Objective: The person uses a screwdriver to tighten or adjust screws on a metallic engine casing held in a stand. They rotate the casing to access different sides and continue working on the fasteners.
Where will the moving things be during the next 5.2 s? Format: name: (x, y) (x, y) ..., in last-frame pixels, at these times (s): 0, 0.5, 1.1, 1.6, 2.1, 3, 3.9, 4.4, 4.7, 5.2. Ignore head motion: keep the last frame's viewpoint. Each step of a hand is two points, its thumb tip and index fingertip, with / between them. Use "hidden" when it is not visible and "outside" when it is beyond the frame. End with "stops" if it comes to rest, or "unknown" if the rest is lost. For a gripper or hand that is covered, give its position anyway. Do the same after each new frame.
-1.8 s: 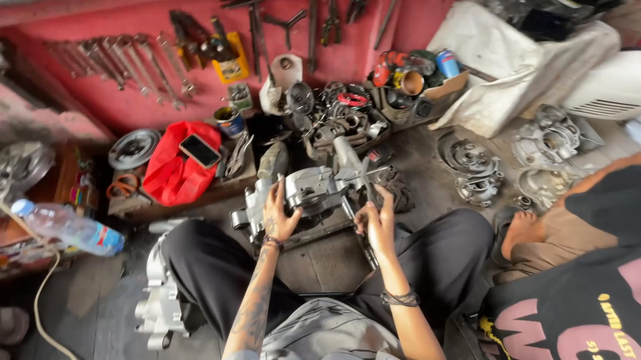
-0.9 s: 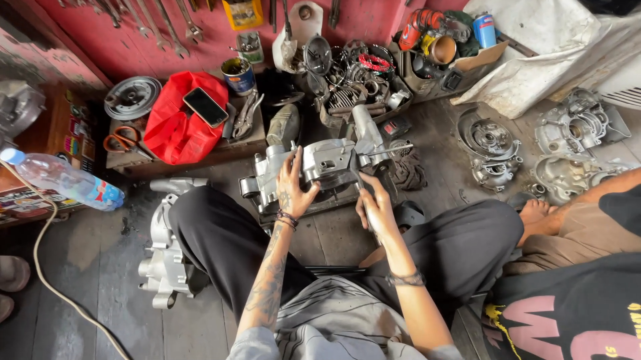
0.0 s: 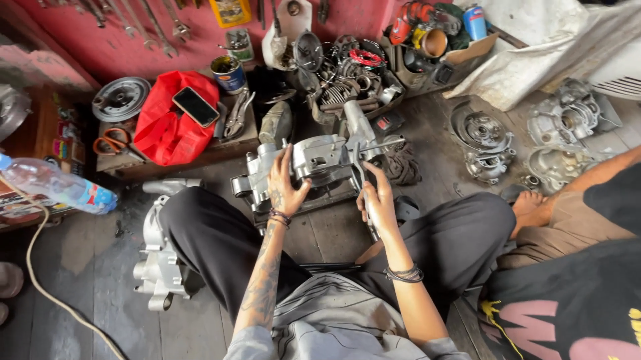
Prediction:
slim dark metal hand tool: (363, 187) (367, 147) (355, 137) (333, 180) (293, 187) (258, 191) (257, 178) (258, 180) (265, 196) (263, 206)
left hand: (310, 182)/(291, 145) (313, 187)/(292, 151) (315, 185)/(293, 151) (292, 194)/(297, 200) (295, 186)/(285, 167) (270, 189)/(269, 179) (264, 178)/(265, 176) (262, 179)/(266, 176) (279, 190)/(282, 185) (262, 209)/(267, 201)
right hand: (367, 182)/(361, 164) (375, 156)/(369, 149) (351, 137)/(362, 135) (340, 191)/(343, 170) (306, 230)/(301, 194) (357, 204)/(352, 198) (356, 209)/(352, 203) (355, 212)/(352, 205) stops

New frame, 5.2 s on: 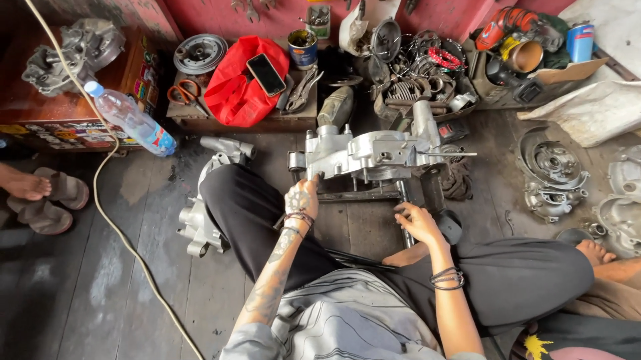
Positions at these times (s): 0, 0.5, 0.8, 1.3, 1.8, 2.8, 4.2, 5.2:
slim dark metal hand tool: (311, 186) (318, 180) (321, 175) (355, 179) (404, 184) (414, 180) (418, 144) (404, 170)
left hand: (310, 188)/(316, 182) (318, 183)/(319, 172) (326, 184)/(325, 177) (355, 195)/(337, 169) (377, 179)/(364, 151) (372, 189)/(370, 135) stops
right hand: (398, 217)/(394, 210) (396, 218)/(394, 211) (396, 218)/(394, 210) (375, 222)/(371, 205) (405, 199)/(407, 185) (422, 196)/(416, 181) (415, 139)/(425, 137) (408, 182)/(412, 181)

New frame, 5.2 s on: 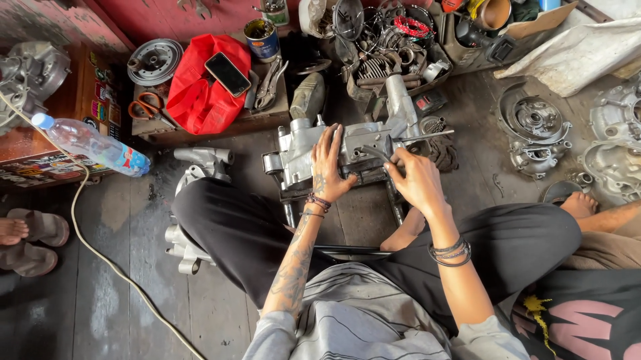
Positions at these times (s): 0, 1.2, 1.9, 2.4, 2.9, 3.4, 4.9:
slim dark metal hand tool: (382, 156) (399, 170) (393, 177) (390, 165) (390, 161) (391, 158) (419, 113)
right hand: (388, 168)/(392, 165) (400, 149)/(393, 144) (396, 166)/(392, 154) (389, 169)/(386, 153) (387, 164)/(384, 153) (389, 162)/(386, 149) (399, 126)/(411, 128)

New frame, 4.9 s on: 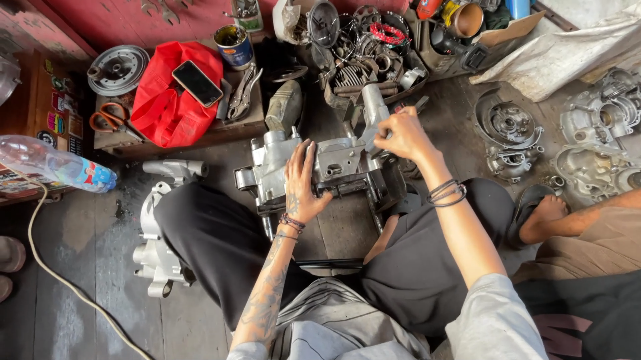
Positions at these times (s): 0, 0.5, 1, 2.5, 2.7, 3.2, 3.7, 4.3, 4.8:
slim dark metal hand tool: (394, 128) (393, 130) (401, 131) (360, 174) stops
right hand: (374, 142)/(386, 143) (376, 141)/(386, 141) (385, 136)/(394, 139) (371, 176)/(375, 170) (371, 170)/(376, 168) (372, 172)/(380, 167) (373, 173)/(381, 174) stops

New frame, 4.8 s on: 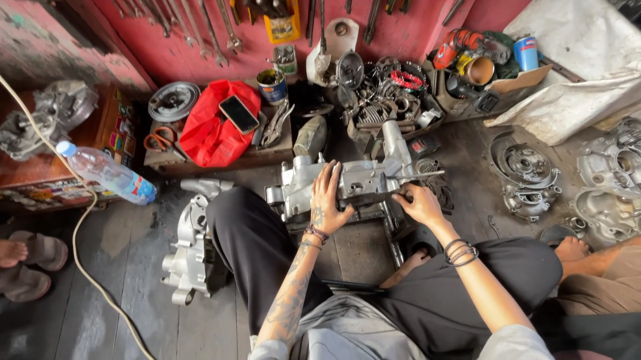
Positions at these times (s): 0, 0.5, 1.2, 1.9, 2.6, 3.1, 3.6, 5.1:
slim dark metal hand tool: (379, 197) (379, 195) (385, 192) (387, 193) (388, 201) (386, 199) (389, 203) (423, 204)
left hand: (350, 209)/(340, 163) (345, 237)/(340, 212) (367, 239)/(349, 201) (418, 232)/(399, 203) (355, 236)/(333, 211) (360, 229)/(348, 218) (368, 221)/(363, 219) (383, 224)/(364, 194)
right hand: (394, 197)/(401, 197) (396, 198)/(401, 198) (393, 198)/(398, 197) (397, 199)/(399, 198) (402, 206)/(402, 206) (400, 208)/(401, 207) (398, 208)/(399, 207) (423, 209)/(419, 203)

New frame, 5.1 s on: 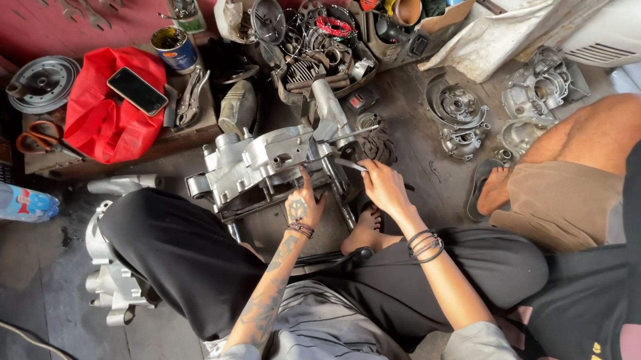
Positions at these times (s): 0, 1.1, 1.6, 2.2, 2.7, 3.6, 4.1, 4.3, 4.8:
slim dark metal hand tool: (363, 169) (327, 181) (336, 118) (337, 110) (338, 111) (334, 112) (334, 116) (335, 123) (347, 120)
left hand: (326, 196)/(302, 168) (327, 205)/(323, 205) (319, 212)/(312, 212) (309, 192)/(314, 203) (310, 184)/(310, 190) (306, 186)/(316, 193) (306, 185)/(316, 192) (305, 186)/(316, 196) (308, 184)/(316, 201)
right hand: (363, 174)/(359, 168) (324, 171)/(324, 174) (330, 128)/(331, 115) (330, 120)/(331, 109) (328, 122)/(328, 117) (329, 121)/(329, 119) (331, 127)/(332, 122) (340, 132)/(334, 131) (353, 119)/(350, 119)

